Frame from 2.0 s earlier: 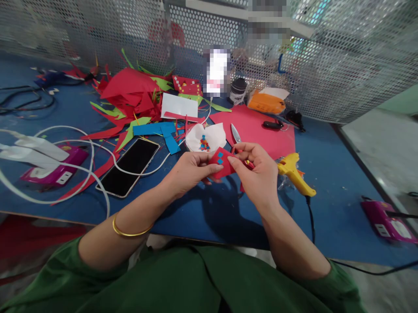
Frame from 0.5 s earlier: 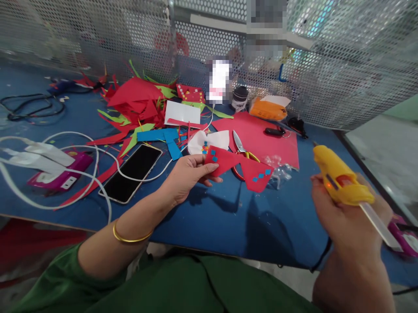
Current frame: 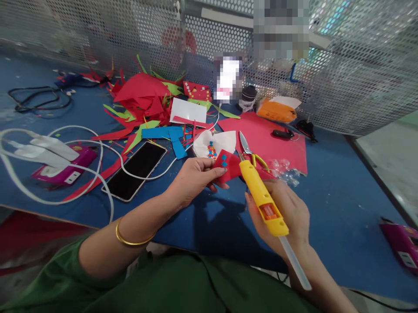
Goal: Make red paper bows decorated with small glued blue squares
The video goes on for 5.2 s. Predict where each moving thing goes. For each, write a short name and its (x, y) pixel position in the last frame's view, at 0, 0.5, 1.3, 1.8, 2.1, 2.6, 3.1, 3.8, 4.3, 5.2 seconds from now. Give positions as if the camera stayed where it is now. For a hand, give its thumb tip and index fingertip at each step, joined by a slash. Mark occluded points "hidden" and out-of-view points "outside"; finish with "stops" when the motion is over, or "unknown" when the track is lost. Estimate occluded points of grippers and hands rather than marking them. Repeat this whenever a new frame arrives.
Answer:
red paper bow with blue squares: (233, 165) (233, 166) (244, 159) (244, 158) (245, 158) (245, 158) (245, 157) (245, 158) (245, 157) (240, 156)
yellow hot glue gun: (263, 197) (262, 197) (257, 206) (255, 204) (256, 204) (256, 204) (256, 203) (257, 203) (258, 204) (274, 209)
left hand: (229, 170)/(229, 174) (233, 170)/(229, 174) (231, 170)/(229, 168) (231, 170)/(230, 167) (231, 171)/(230, 167) (229, 171)/(230, 167) (231, 171)/(231, 167) (231, 171)/(231, 166) (231, 171)/(230, 167) (230, 167)/(227, 163)
right hand: (251, 198)/(255, 194) (251, 198)/(253, 194) (240, 203)/(248, 209) (241, 202)/(255, 214) (241, 202)/(256, 214) (240, 202)/(256, 214) (241, 201)/(256, 212) (241, 201)/(257, 212) (242, 200)/(256, 213) (250, 203)/(256, 201)

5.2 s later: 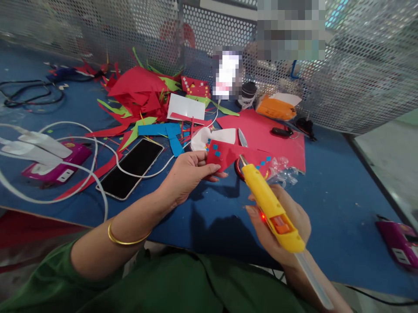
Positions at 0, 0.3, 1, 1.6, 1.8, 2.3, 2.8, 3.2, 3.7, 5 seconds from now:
red paper bow with blue squares: (239, 154) (239, 150) (241, 150) (235, 145) (228, 130) (192, 103) (190, 101) (194, 102) (196, 103) (196, 107)
yellow hot glue gun: (272, 209) (278, 192) (285, 170) (295, 191) (292, 200) stops
left hand: (228, 165)/(225, 162) (227, 163)/(223, 159) (226, 163)/(223, 160) (221, 158)/(220, 155) (211, 148)/(211, 144) (185, 128)/(183, 126) (183, 127)/(181, 125) (186, 128)/(183, 127) (187, 129)/(184, 129) (189, 130)/(186, 127)

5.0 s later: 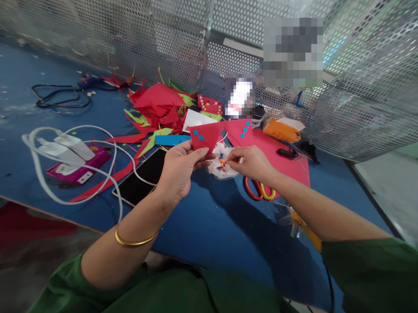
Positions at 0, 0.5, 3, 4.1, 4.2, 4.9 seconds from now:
red paper bow with blue squares: (222, 128) (222, 127) (223, 129) (253, 157) (258, 177) (260, 180)
small blue paper square: hidden hidden hidden (275, 177) (283, 182) (262, 181)
left hand: (214, 146)/(210, 143) (213, 147)/(210, 143) (213, 148)/(210, 144) (234, 169)/(231, 166) (241, 185)/(238, 183) (245, 182)/(232, 179)
right hand: (231, 162)/(227, 164) (229, 161)/(228, 163) (222, 155)/(221, 160) (279, 174)/(277, 183) (292, 178)/(287, 186) (266, 180)/(261, 185)

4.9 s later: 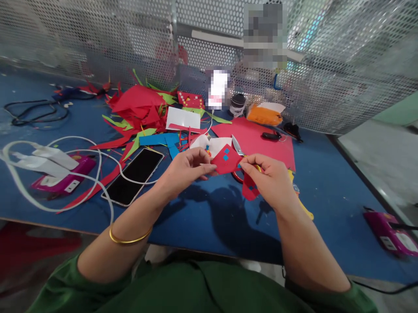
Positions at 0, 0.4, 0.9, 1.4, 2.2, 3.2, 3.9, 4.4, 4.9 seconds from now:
small blue paper square: (240, 164) (238, 166) hidden hidden (226, 170) (237, 169) (226, 173) stops
left hand: (221, 166)/(211, 167) (226, 173)/(225, 175) (224, 167)/(223, 173) (224, 168)/(221, 172) (224, 170)/(225, 173) (226, 170)/(212, 169) (226, 170)/(225, 174) stops
right hand: (242, 163)/(240, 168) (240, 162)/(238, 167) (226, 171)/(222, 173) (225, 175)/(217, 177) (232, 170)/(231, 172) (240, 167)/(241, 172) (231, 170)/(231, 175) (231, 170)/(231, 176) (236, 165)/(239, 155)

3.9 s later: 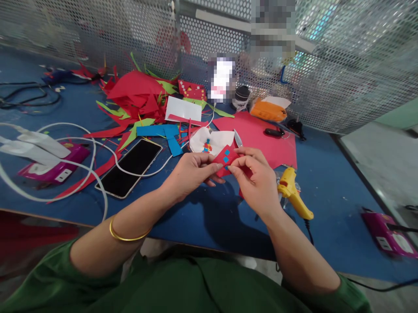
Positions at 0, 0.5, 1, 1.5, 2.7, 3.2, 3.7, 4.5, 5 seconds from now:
red paper bow with blue squares: (230, 159) (232, 160) (234, 164) (234, 165) (231, 167) (228, 172) (234, 168) (224, 141) (232, 139)
small blue paper square: (227, 168) (226, 167) (225, 166) hidden (220, 170) (217, 174) hidden hidden hidden
left hand: (227, 165)/(225, 169) (227, 168)/(225, 170) (228, 168)/(224, 169) (230, 165)/(225, 168) (229, 162)/(220, 171) (224, 157)/(219, 169) (222, 161)/(218, 165) (206, 132)/(208, 143) (206, 131)/(206, 114)
right hand: (233, 165)/(232, 170) (232, 165)/(232, 171) (238, 160)/(241, 149) (238, 162)/(238, 154) (235, 165)/(236, 155) (231, 168)/(232, 157) (272, 142)/(272, 150) (244, 150)/(252, 142) (251, 151)/(259, 140)

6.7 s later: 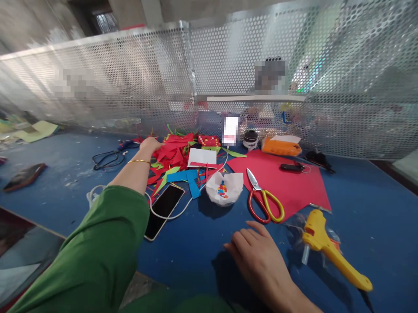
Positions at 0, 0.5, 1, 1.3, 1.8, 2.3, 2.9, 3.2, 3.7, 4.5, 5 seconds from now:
fan-shaped red paper sheet: (170, 149) (168, 137) (215, 130) (285, 227) (250, 238) (243, 257) (242, 252) (243, 250) (242, 246) stops
left hand: (168, 142)/(163, 139) (164, 134)/(159, 131) (208, 107)/(198, 118) (260, 211)/(242, 221) (230, 234)/(220, 208) (212, 249)/(226, 248) (216, 270)/(224, 269) (218, 271)/(219, 275) (219, 266)/(215, 270) (220, 263)/(210, 267) (230, 288)/(244, 279)
right hand: (228, 240)/(235, 250) (231, 237)/(235, 249) (238, 229)/(234, 230) (333, 227)/(287, 216) (270, 233)/(274, 227) (292, 275)/(271, 272) (262, 286)/(255, 283) (262, 290)/(258, 288) (263, 285)/(270, 292) (266, 281)/(275, 293) (264, 281)/(274, 293)

